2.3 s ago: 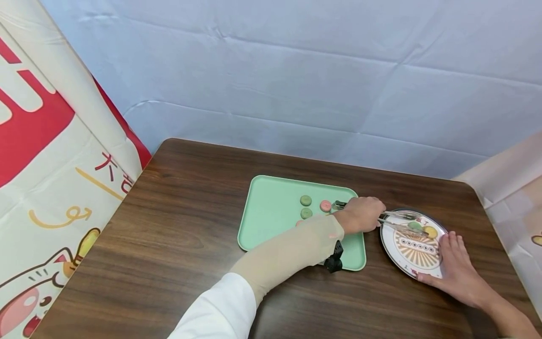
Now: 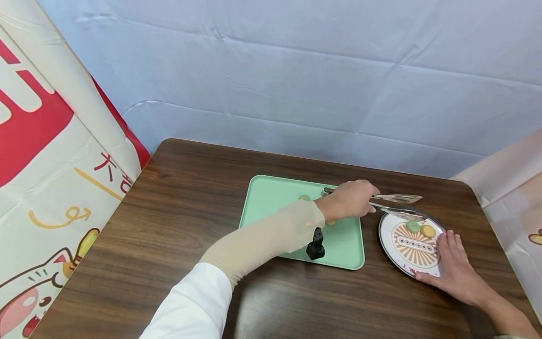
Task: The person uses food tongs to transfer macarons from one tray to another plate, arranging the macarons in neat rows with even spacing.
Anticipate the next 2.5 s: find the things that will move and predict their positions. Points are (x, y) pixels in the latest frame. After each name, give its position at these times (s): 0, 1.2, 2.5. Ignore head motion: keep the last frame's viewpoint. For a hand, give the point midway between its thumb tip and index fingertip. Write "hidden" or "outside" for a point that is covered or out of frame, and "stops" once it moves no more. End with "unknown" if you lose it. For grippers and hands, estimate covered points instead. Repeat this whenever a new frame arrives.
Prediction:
metal food tongs: (374, 201) hidden (356, 192)

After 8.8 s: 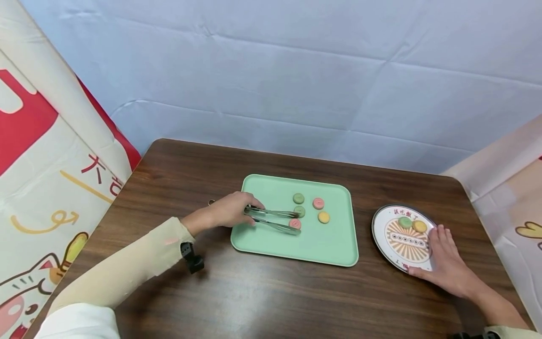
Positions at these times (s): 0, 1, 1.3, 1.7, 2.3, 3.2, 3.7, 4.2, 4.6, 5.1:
metal food tongs: (255, 215) (259, 217) (259, 217) (259, 217) (261, 215) (271, 210) (279, 208) (286, 206) (292, 204) (302, 202)
pink macaron: (296, 224) (297, 223) (298, 224) (297, 223) (300, 222) (311, 216) (320, 214) (326, 211) (331, 209) (341, 207)
left hand: (266, 217) (269, 219) (269, 219) (269, 218) (271, 217) (281, 212) (289, 211) (296, 208) (301, 206) (311, 204)

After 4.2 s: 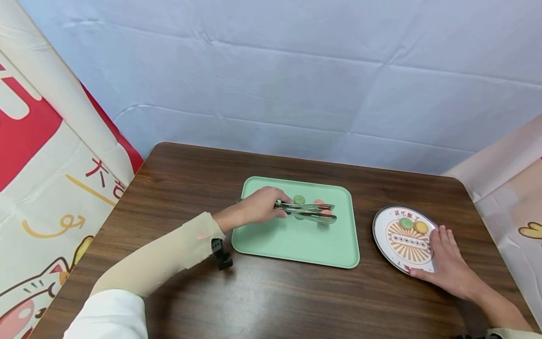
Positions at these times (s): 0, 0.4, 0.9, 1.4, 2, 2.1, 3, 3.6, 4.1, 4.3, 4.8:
metal food tongs: (286, 208) (292, 206) (302, 203) (311, 201) (330, 201) (331, 201) (352, 204) (356, 207) (358, 208) stops
pink macaron: (326, 213) (331, 211) (341, 208) (351, 206) (369, 205) (371, 205) (388, 209) (390, 214) (391, 216) stops
left hand: (296, 210) (301, 207) (311, 206) (322, 204) (338, 203) (340, 203) (359, 205) (366, 210) unknown

